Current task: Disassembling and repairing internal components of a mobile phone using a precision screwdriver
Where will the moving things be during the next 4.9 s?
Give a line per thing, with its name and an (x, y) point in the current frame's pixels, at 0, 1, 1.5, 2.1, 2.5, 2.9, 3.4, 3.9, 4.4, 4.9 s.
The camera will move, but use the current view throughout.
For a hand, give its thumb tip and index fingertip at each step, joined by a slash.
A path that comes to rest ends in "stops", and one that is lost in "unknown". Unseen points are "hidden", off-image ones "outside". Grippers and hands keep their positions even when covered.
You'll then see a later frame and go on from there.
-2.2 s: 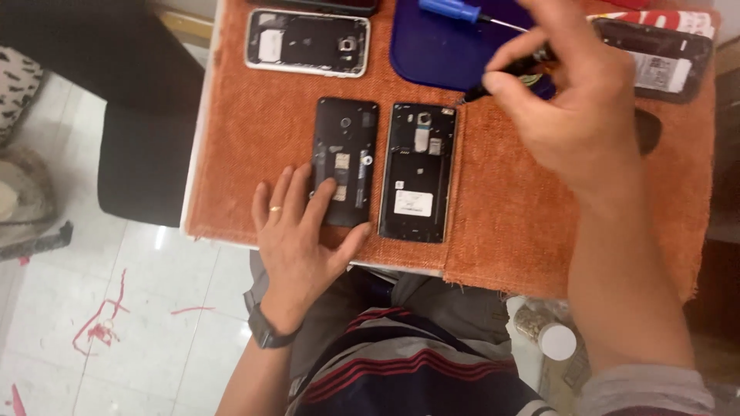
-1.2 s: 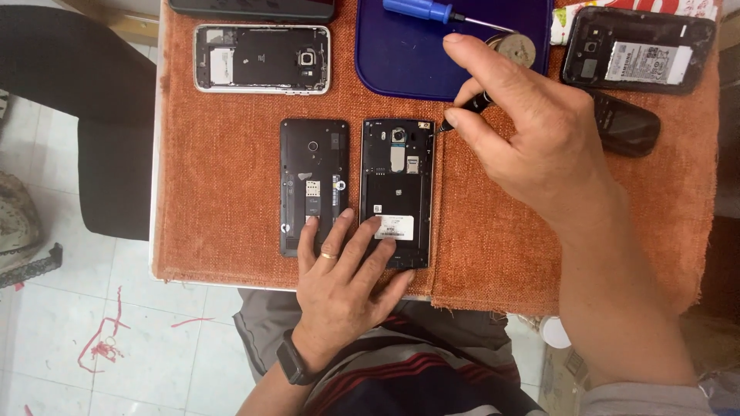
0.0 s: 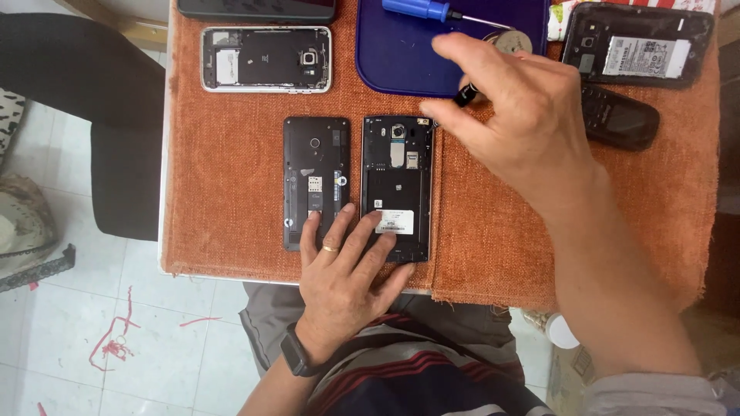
black precision screwdriver: (467, 95) (459, 110) (455, 109) (457, 108) (455, 110) (460, 101) (462, 99) (458, 104) stops
right hand: (422, 96)/(441, 44) (441, 100)/(426, 61) (448, 100)/(421, 55) (440, 98)/(421, 49) (445, 105)/(420, 56) (437, 97)/(428, 44) (441, 97)/(427, 42) (437, 104)/(420, 54) (431, 101)/(423, 52) (430, 109)/(424, 53)

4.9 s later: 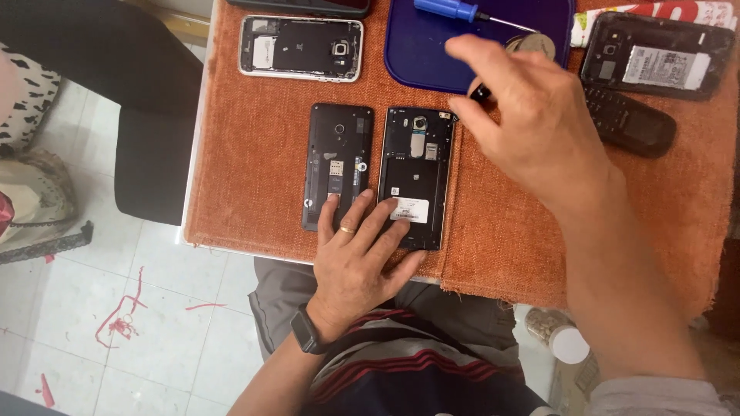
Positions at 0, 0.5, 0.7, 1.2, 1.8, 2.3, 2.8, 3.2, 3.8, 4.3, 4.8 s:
right hand: (454, 100)/(454, 44) (458, 91)/(443, 55) (462, 91)/(443, 50) (462, 92)/(445, 52) (462, 91)/(447, 46) (459, 96)/(450, 43) (470, 97)/(445, 51) (470, 89)/(456, 49) (465, 93)/(450, 50) (461, 88)/(459, 46) (463, 82)/(461, 41)

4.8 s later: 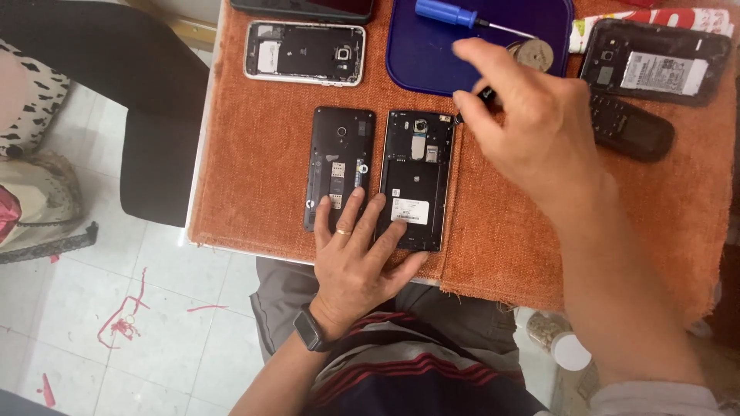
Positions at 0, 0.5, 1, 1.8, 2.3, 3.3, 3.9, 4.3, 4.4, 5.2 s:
black precision screwdriver: (487, 95) (474, 103) (478, 101) (483, 95) (478, 96) (485, 91) (478, 96) (474, 101) (485, 90) (476, 99)
right hand: (463, 87)/(460, 47) (461, 91)/(444, 59) (457, 98)/(449, 54) (457, 94)/(454, 47) (460, 96)/(450, 41) (464, 87)/(454, 45) (461, 91)/(450, 50) (456, 93)/(449, 51) (452, 87)/(459, 44) (467, 87)/(449, 48)

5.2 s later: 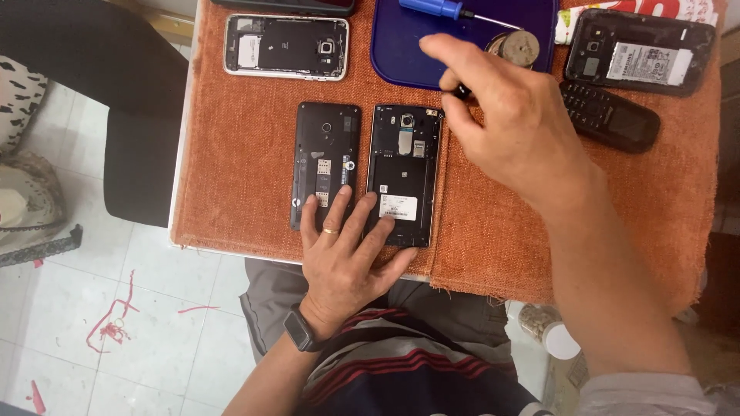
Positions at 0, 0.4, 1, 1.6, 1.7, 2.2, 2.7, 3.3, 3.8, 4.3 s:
black precision screwdriver: (461, 91) (473, 81) (465, 84) (457, 87) (456, 87) (469, 79) (464, 83) (467, 79) (464, 86) (457, 87)
right hand: (452, 79)/(433, 39) (442, 77)/(442, 32) (437, 79)/(409, 48) (447, 70)/(442, 22) (449, 81)/(423, 32) (436, 72)/(442, 23) (440, 78)/(437, 28) (443, 79)/(439, 26) (457, 87)/(433, 22) (441, 86)/(427, 24)

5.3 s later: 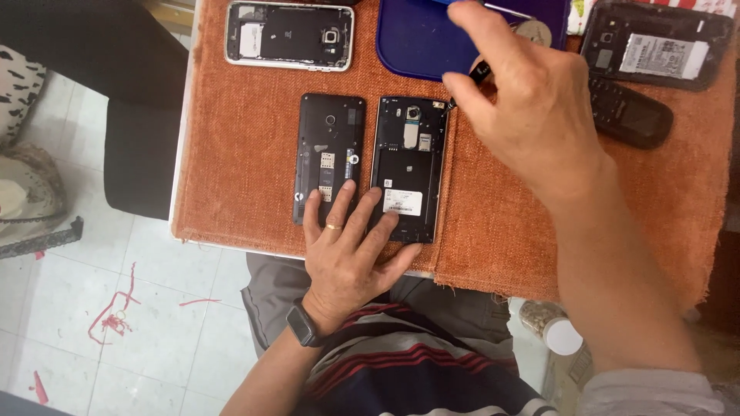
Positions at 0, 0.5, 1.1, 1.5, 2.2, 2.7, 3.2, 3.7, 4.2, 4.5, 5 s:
black precision screwdriver: (479, 72) (466, 83) (472, 81) (469, 81) (476, 73) (463, 80) (467, 76) (474, 69) (474, 73) stops
right hand: (449, 71)/(450, 14) (467, 75)/(435, 29) (462, 76)/(440, 26) (452, 72)/(439, 22) (457, 65)/(445, 18) (455, 72)/(430, 23) (455, 69)/(434, 11) (456, 63)/outside (460, 68)/(449, 4) (453, 72)/(446, 5) (460, 77)/(438, 18)

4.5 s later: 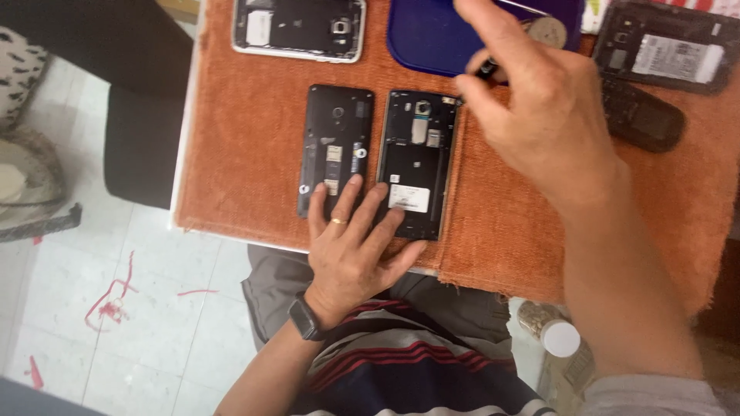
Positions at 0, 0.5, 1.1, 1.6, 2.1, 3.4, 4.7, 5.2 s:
right hand: (466, 67)/outside (474, 72)/(455, 11) (467, 60)/outside (471, 62)/(466, 10) (475, 65)/(457, 11) (470, 65)/(468, 18) (469, 64)/(480, 2) (472, 68)/(457, 18)

